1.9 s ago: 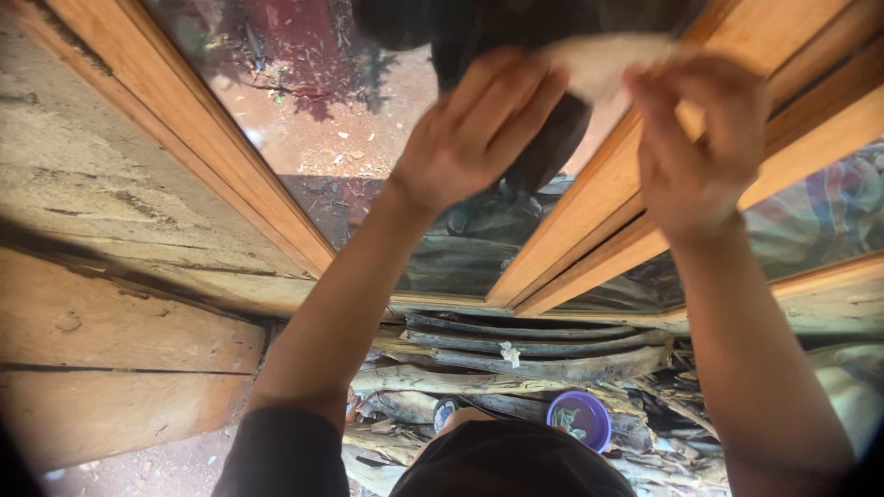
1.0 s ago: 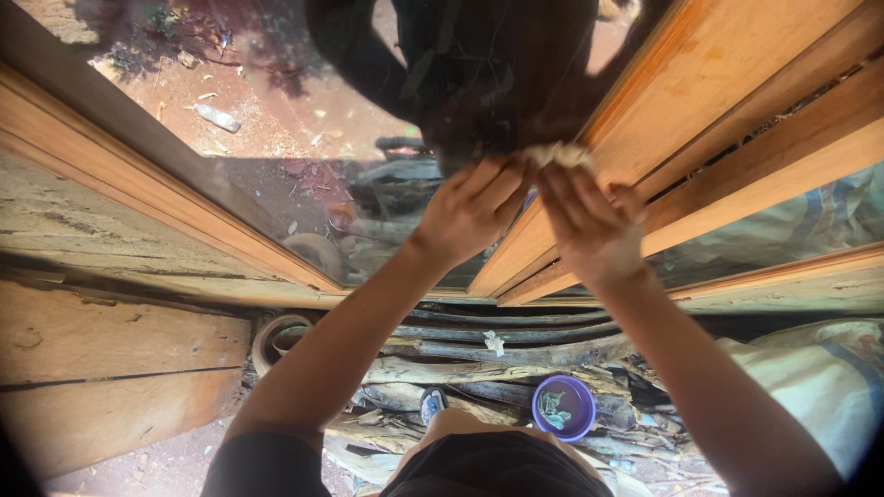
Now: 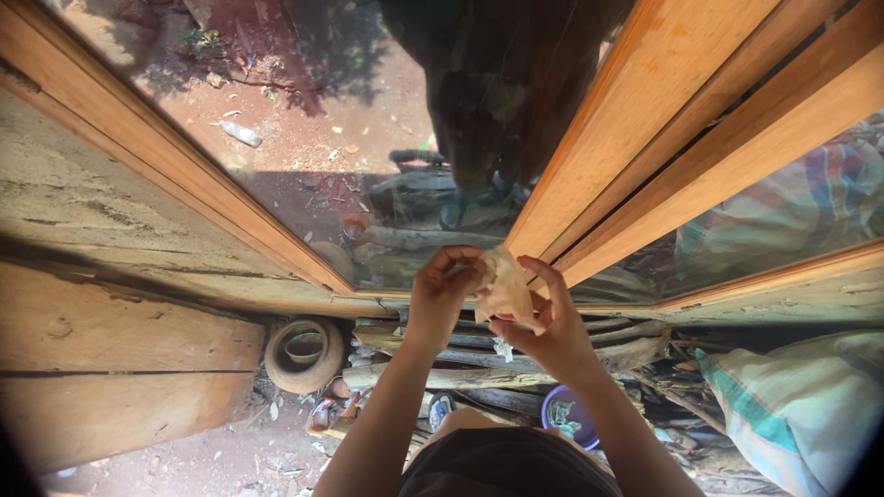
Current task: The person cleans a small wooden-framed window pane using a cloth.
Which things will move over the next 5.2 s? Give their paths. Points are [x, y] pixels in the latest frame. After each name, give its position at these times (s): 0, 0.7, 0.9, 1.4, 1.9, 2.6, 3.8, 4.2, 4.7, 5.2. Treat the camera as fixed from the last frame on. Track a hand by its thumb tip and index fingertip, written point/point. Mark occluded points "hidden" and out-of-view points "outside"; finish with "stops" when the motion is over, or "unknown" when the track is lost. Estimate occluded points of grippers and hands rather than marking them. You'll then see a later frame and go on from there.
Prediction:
small off-white cloth: [504, 290] [500, 283] [512, 278] [556, 216] [630, 47] [546, 158] [490, 81] [478, 205] [465, 272] [521, 146]
left hand: [478, 269]/[478, 253] [485, 274]/[485, 262] [495, 273]/[491, 262] [530, 226]/[542, 197] [617, 46]/outside [509, 170]/[511, 166] [465, 113]/[469, 106] [462, 213]/[464, 213] [453, 284]/[457, 274] [484, 189]/[485, 167]
right hand: [499, 326]/[521, 266] [523, 293]/[535, 252] [524, 285]/[513, 269] [567, 208]/[564, 187] [671, 19]/outside [522, 181]/[523, 176] [481, 116]/[473, 99] [475, 219]/[470, 213] [473, 288]/[464, 279] [511, 179]/[503, 174]

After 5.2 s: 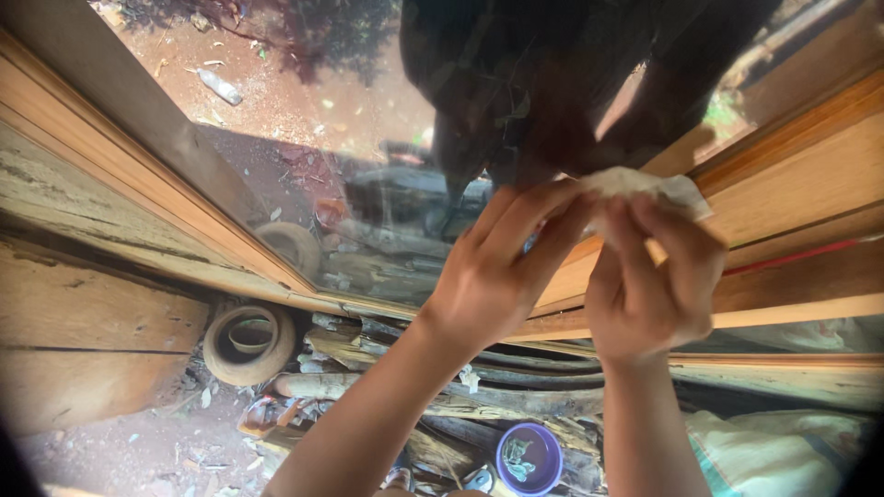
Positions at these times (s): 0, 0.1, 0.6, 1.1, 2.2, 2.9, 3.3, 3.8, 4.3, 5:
small off-white cloth: [638, 188] [638, 189] [499, 292] [462, 307] hidden [349, 190] [400, 268] outside outside [348, 283]
left hand: [563, 237]/[578, 208] [579, 220]/[593, 193] [483, 311]/[488, 295] [461, 341]/[460, 317] unknown
right hand: [602, 228]/[595, 220] [606, 209]/[605, 201] [495, 332]/[495, 301] [459, 343]/[463, 313] [313, 19]/outside [381, 259]/[340, 220] [423, 317]/[400, 286] [288, 169]/[142, 104] outside [386, 323]/[359, 295]

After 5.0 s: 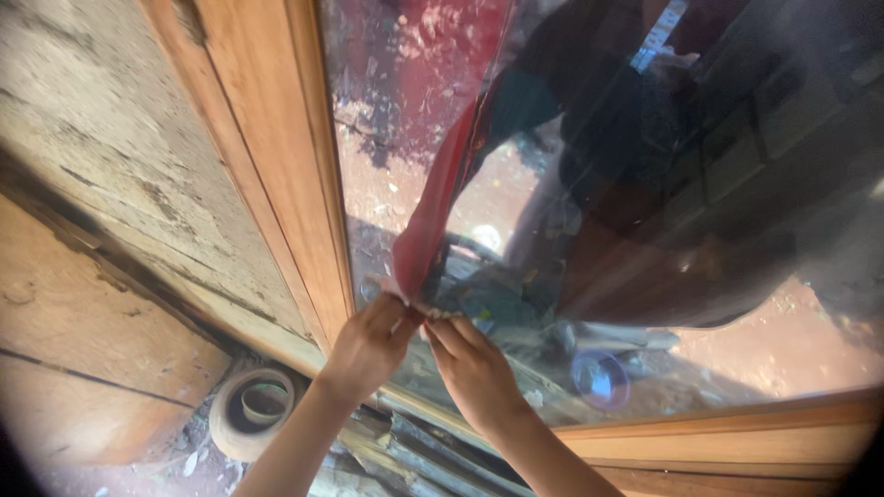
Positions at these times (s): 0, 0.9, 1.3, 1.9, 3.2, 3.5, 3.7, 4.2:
small off-white cloth: [428, 312] [404, 200] [380, 305] hidden [398, 355] [415, 375] [430, 349] hidden
left hand: [409, 322]/[420, 312] [355, 208]/[376, 204] [358, 304]/[368, 297] [375, 73]/[381, 68] [365, 347]/[366, 324] [389, 370]/[401, 343] [415, 371]/[414, 330] unknown
right hand: [446, 355]/[434, 325] [398, 258]/[391, 220] [385, 329]/[379, 309] [431, 125]/[393, 79] [432, 359]/[423, 347] [452, 391]/[449, 349] [463, 361]/[469, 328] [523, 263]/[500, 222]

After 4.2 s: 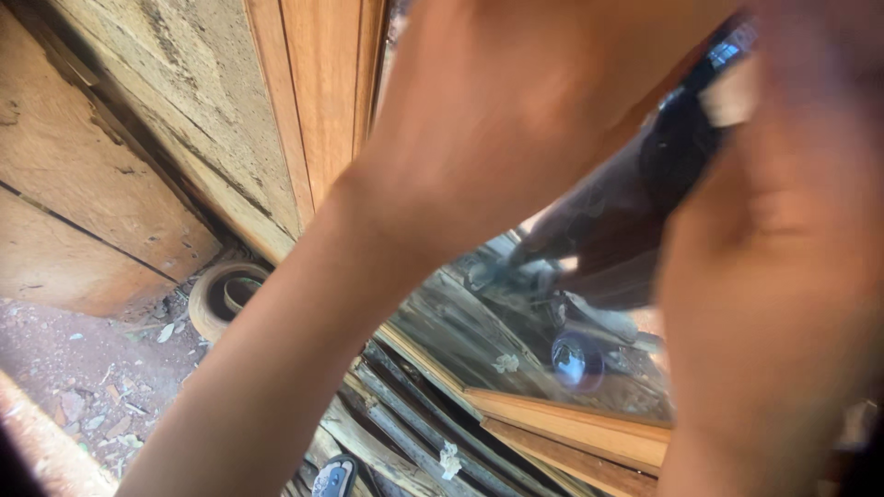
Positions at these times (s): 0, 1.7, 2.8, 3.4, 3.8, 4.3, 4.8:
small off-white cloth: hidden hidden [369, 261] [440, 243] [550, 214] [407, 252] [608, 260]
right hand: [689, 173]/[676, 100] [425, 123]/[415, 116] [390, 278]/[384, 266] [679, 218]/[663, 167] [547, 263]/[542, 237] [424, 293]/[422, 276] [588, 311]/[574, 286]

